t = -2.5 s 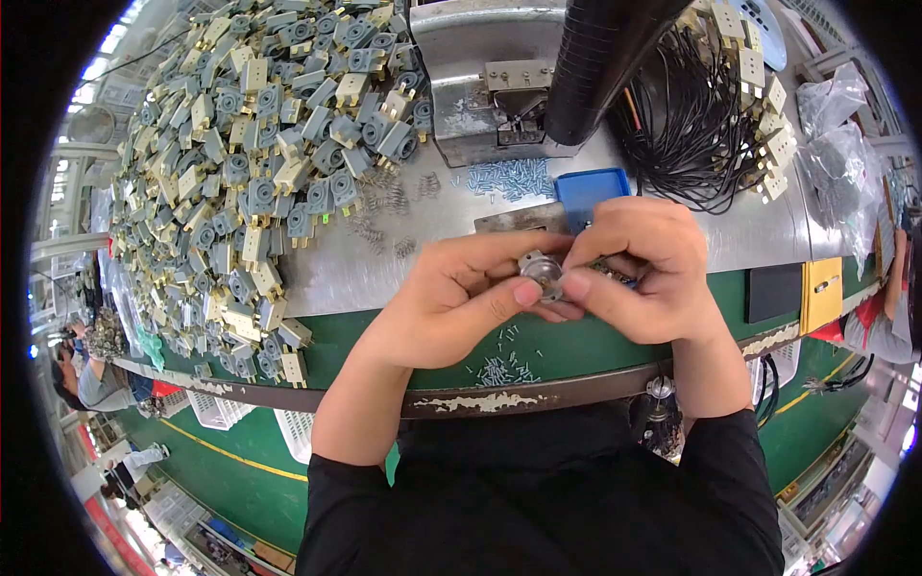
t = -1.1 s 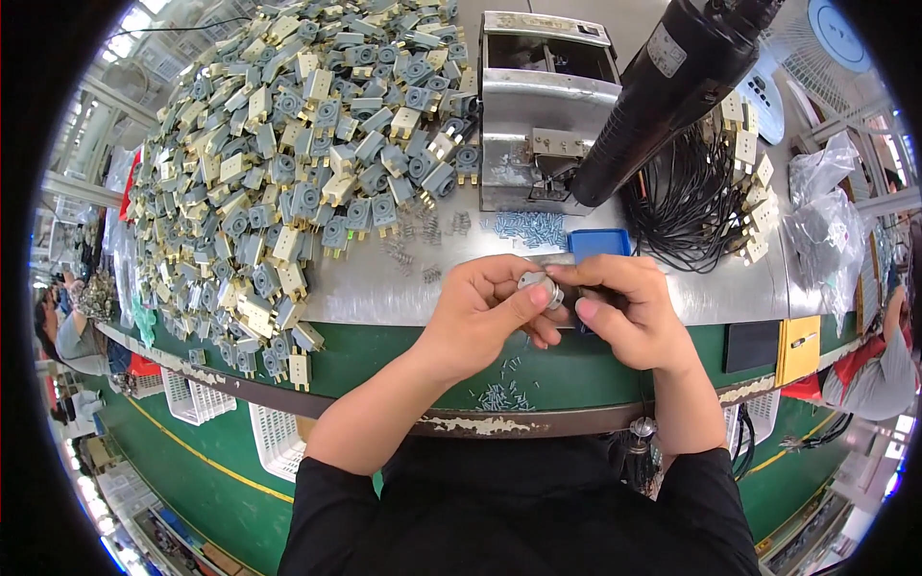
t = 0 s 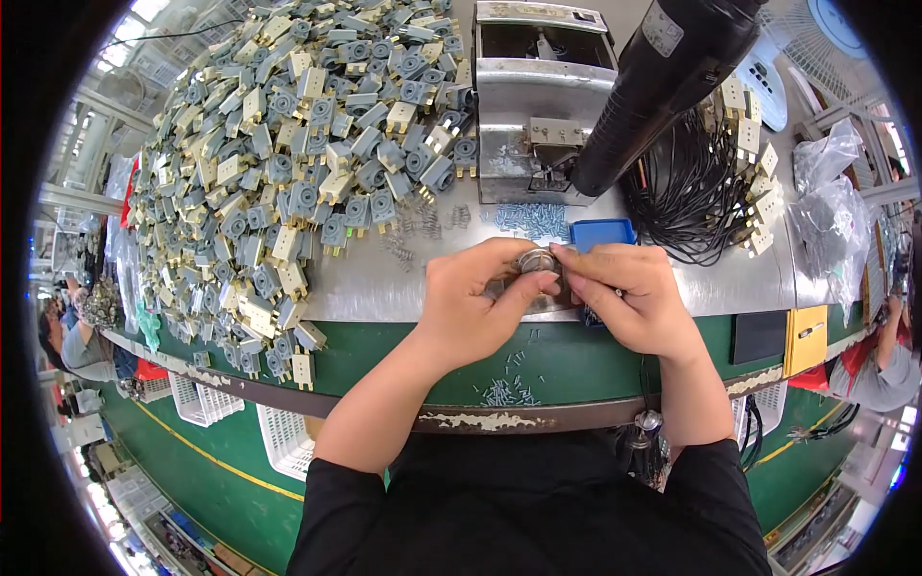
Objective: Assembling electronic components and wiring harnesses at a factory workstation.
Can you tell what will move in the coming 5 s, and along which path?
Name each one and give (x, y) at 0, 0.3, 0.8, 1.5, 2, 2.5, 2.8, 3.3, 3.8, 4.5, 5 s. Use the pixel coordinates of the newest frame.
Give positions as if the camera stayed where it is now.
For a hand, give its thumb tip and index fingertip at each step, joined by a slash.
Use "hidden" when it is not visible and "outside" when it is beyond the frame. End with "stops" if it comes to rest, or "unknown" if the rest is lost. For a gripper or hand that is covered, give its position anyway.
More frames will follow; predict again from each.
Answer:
round metal capsule with black lead: (539, 265) (542, 262) (679, 263) (617, 277) (609, 269) (705, 244) (712, 247) (677, 266) (670, 265) (668, 274) (662, 204)
grey and cream switch housing: hidden hidden hidden (452, 240) (480, 249) (551, 280) stops
left hand: (539, 276)/(541, 252) (550, 278)/(555, 260) (405, 164)/(388, 132) (449, 269)/(423, 201) (474, 280)/(458, 214) (539, 304)/(548, 278) (529, 304)/(545, 283) (440, 234)/(433, 219) (446, 222)/(441, 212) (458, 230)/(468, 212) (540, 298)/(548, 271)
right hand: (576, 283)/(552, 254) (581, 284)/(558, 256) (619, 281)/(615, 255) (619, 274)/(609, 261) (610, 266)/(607, 255) (617, 236)/(618, 230) (624, 235)/(612, 221) (619, 256)/(608, 250) (622, 258)/(609, 247) (623, 274)/(615, 267) (673, 241)/(639, 219)

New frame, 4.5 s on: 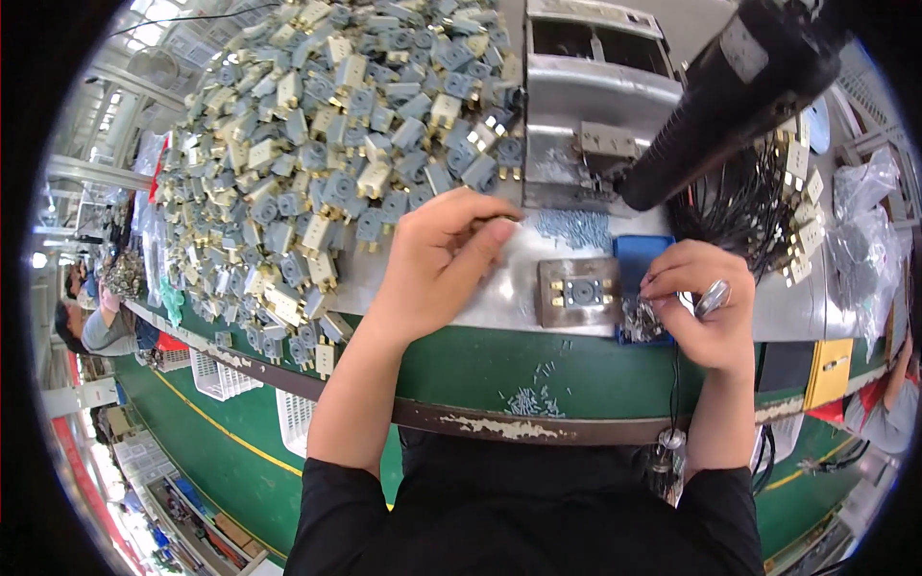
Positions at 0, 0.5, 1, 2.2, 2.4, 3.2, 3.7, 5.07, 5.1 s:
round metal capsule with black lead: (712, 300) (714, 226) (640, 219) (585, 292) (587, 291) stops
black electric screwdriver: (728, 101) (728, 101) (728, 101) (728, 101) (728, 101) (728, 101) (728, 101) (729, 125) (726, 118)
left hand: (500, 233)/(512, 214) (578, 309)/(589, 282) (584, 317)/(585, 277) (586, 311)/(589, 276) (587, 312)/(590, 277) (592, 309)/(593, 277) (590, 308)/(589, 279) (589, 308)/(597, 276) (589, 309)/(597, 277)
right hand: (666, 294)/(659, 286) (722, 268)/(688, 239) (677, 255)/(664, 235) (631, 294)/(620, 284) (639, 290)/(623, 278) (636, 268)/(627, 253) (623, 290)/(613, 274) (809, 158)/(691, 39) (811, 159)/(669, 31)

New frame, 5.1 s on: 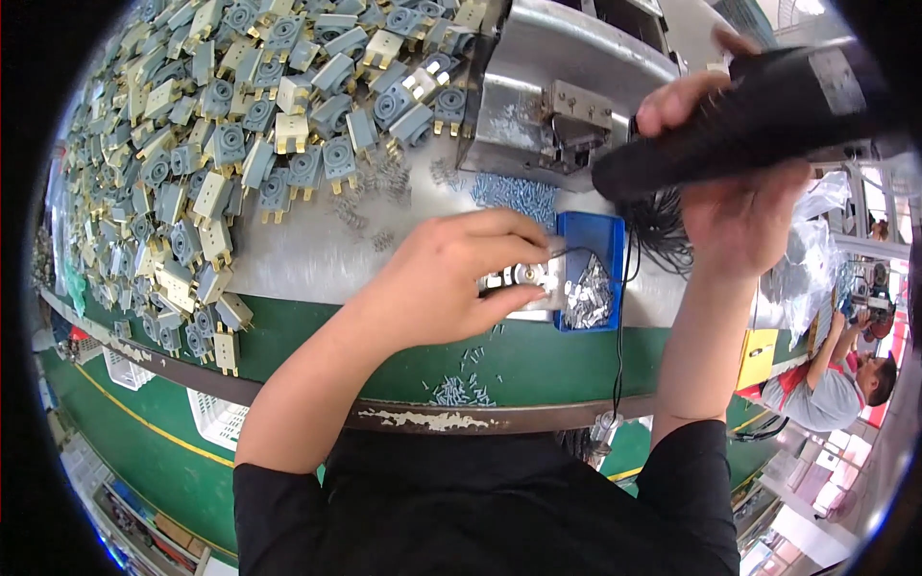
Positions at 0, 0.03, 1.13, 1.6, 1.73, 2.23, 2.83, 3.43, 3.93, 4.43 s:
black electric screwdriver: (742, 127) (749, 121) (740, 51) (734, 223) (721, 236) (718, 253) (712, 272) (777, 216) (746, 56) (741, 65)
right hand: (829, 190)/(714, 28) (834, 194)/(697, 13) (875, 116)/outside (879, 344)/(677, 98) (865, 378)/(743, 51) (835, 440)/(748, 78) (801, 415)/(736, 158) (887, 360)/(806, 50) (870, 98)/outside (873, 161)/outside

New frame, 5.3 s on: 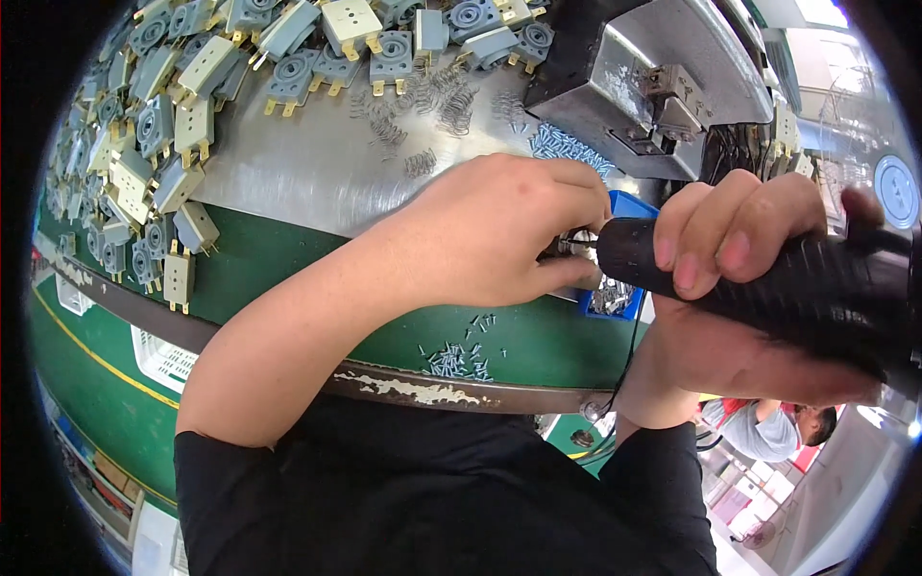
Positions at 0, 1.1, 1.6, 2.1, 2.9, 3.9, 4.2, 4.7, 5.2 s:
round metal capsule with black lead: (573, 242) (583, 246) (577, 277) (602, 268) hidden hidden hidden hidden hidden
grey and cream switch housing: (560, 246) (568, 250) (566, 285) (592, 277) (783, 269) (820, 292) hidden hidden hidden
black electric screwdriver: (778, 279) (834, 180) (818, 164) stops
round metal capsule with black lead: hidden hidden hidden hidden hidden (711, 398) (597, 355) (538, 254) (496, 281)
left hand: (584, 269)/(590, 228) (575, 261)/(606, 229) (563, 295)/(589, 272) (581, 287)/(605, 253) (585, 365)/(598, 315) (591, 361)/(613, 267) (634, 458)/(667, 302) (593, 200)/(525, 298) (544, 230)/(556, 235)
right hand: (847, 431)/(858, 164) (910, 270)/(825, 85) (783, 258)/(785, 190) (599, 297)/(627, 250) (783, 242)/(797, 266) (710, 299)/(697, 277) (626, 252)/(630, 236) (608, 305)/(625, 278) (547, 317)/(592, 279)

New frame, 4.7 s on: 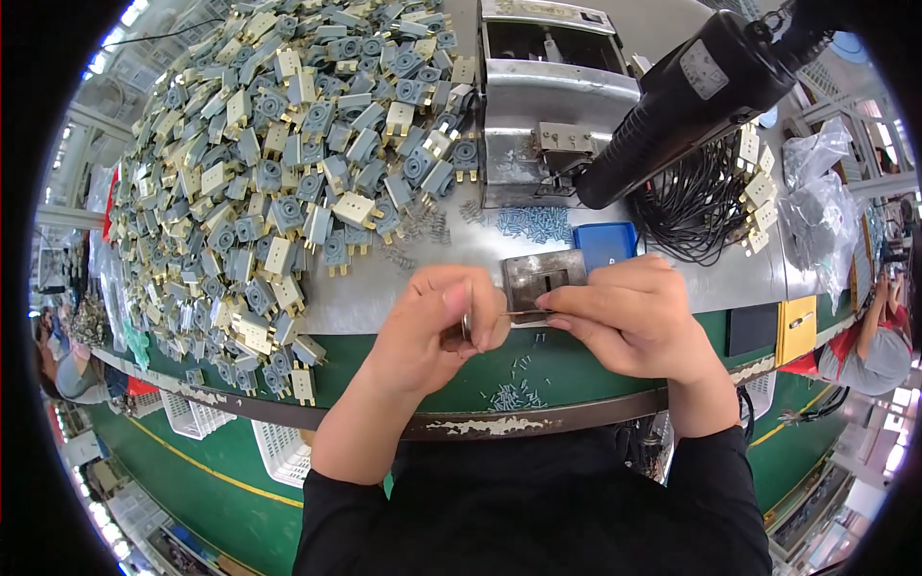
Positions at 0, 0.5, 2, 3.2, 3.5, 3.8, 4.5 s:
round metal capsule with black lead: (470, 312) (459, 333) (532, 334) (537, 332) (527, 301) (521, 288) (543, 313)
left hand: (454, 284)/(474, 337) (468, 299)/(490, 295) (516, 356)/(556, 311) (543, 347)/(525, 316) (510, 302)/(521, 290) (514, 280)/(518, 267) (556, 331)/(557, 316)
right hand: (556, 322)/(546, 302) (514, 344)/(514, 312) (570, 341)/(569, 325) (563, 317)/(574, 317) (561, 322)/(563, 298) (560, 313)/(547, 279) (578, 359)/(562, 302)

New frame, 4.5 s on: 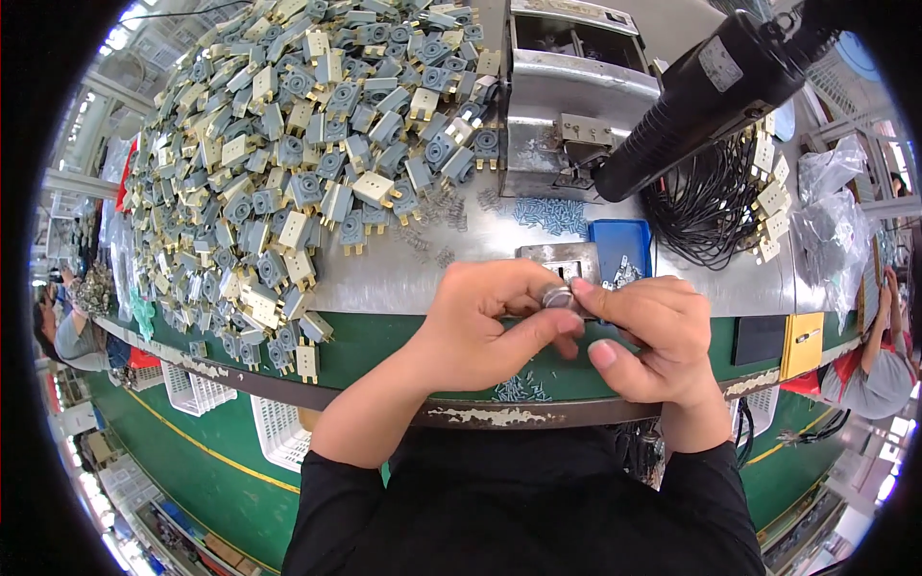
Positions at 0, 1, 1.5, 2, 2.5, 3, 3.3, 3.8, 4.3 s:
round metal capsule with black lead: (558, 298) (533, 279) (660, 301) (543, 323) (567, 336) (565, 355) (647, 343) (643, 352) (630, 354)
grey and cream switch housing: hidden hidden hidden (361, 194) (508, 255) (546, 262) (563, 276) stops
left hand: (569, 318)/(571, 303) (535, 282)/(553, 294) (367, 202)/(387, 172) (347, 210)/(357, 174) (506, 273)/(500, 229) (540, 282)/(543, 247) (559, 294)/(561, 265) (539, 270)/(553, 256) (405, 224)/(400, 202)
right hand: (590, 345)/(577, 288) (573, 294)/(555, 262) (632, 285)/(625, 253) (619, 285)/(616, 265) (618, 301)/(611, 272) (623, 290)/(630, 277) (650, 263)/(660, 267) (638, 279)/(633, 270) (637, 280)/(634, 270)

